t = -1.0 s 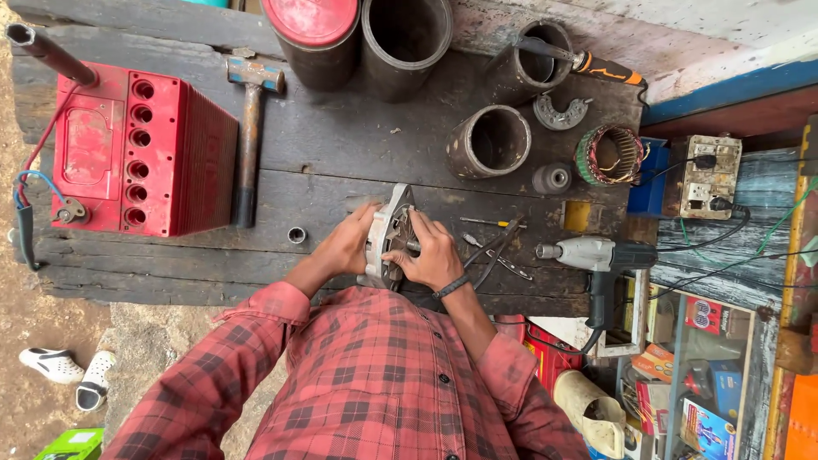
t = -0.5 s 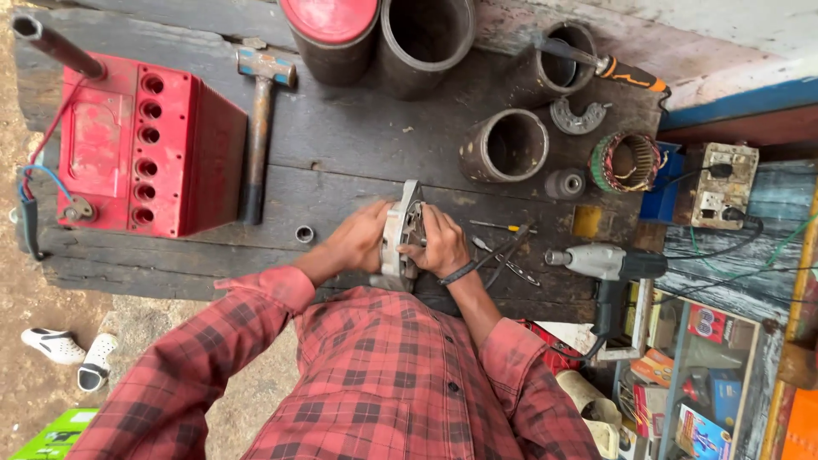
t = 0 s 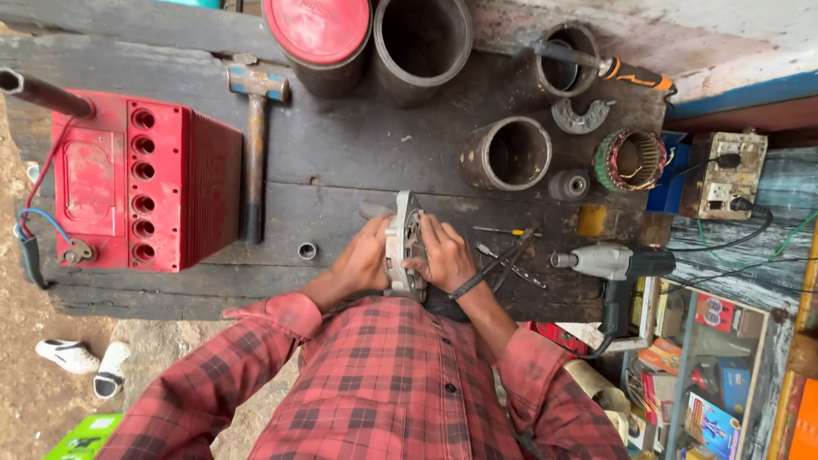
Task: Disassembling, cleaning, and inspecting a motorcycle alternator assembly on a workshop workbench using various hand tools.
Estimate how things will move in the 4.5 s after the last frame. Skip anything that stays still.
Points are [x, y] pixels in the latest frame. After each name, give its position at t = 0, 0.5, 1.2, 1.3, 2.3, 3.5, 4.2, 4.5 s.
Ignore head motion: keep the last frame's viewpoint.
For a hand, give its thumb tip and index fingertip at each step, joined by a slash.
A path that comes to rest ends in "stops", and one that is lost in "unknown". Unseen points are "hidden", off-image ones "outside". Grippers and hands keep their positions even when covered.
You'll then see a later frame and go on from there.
silver and blue impact wrench: [621, 264] [621, 264] [621, 264] [621, 264] [608, 264] [518, 280] [511, 259] [514, 263]
right hand: [399, 265]/[424, 213] [379, 227]/[419, 173] [385, 199]/[376, 177] [390, 199]/[381, 177] [579, 292]/[595, 287] [510, 320]/[497, 302] [506, 313]/[489, 288] [501, 315]/[488, 290]

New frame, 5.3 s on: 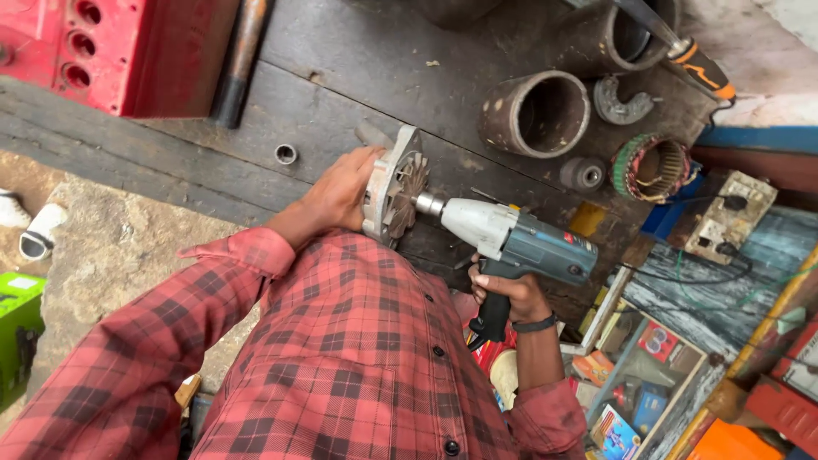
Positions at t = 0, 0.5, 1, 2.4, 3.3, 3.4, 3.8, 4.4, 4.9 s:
alternator housing with fan rotor: [395, 189] [393, 190] [394, 188] [446, 223] [446, 223] [446, 223] [446, 223] [446, 223] [411, 197]
silver and blue impact wrench: [511, 238] [512, 239] [520, 246] [530, 341] [476, 353] [477, 369] [570, 401] [600, 327] [584, 300]
left hand: [381, 212]/[390, 156] [381, 214]/[386, 152] [383, 210]/[390, 151] [486, 255]/[467, 264] [519, 269]/[493, 274] [538, 287]/[511, 283] [556, 397]/[526, 384] [374, 204]/[369, 156] [372, 214]/[344, 169]
right hand: [482, 283]/[476, 262] [481, 283]/[476, 261] [495, 296]/[480, 264] [498, 384]/[492, 355] [497, 377]/[505, 348] [497, 376]/[506, 347] [489, 363]/[503, 330] [554, 346]/[559, 316] [565, 322]/[553, 305]

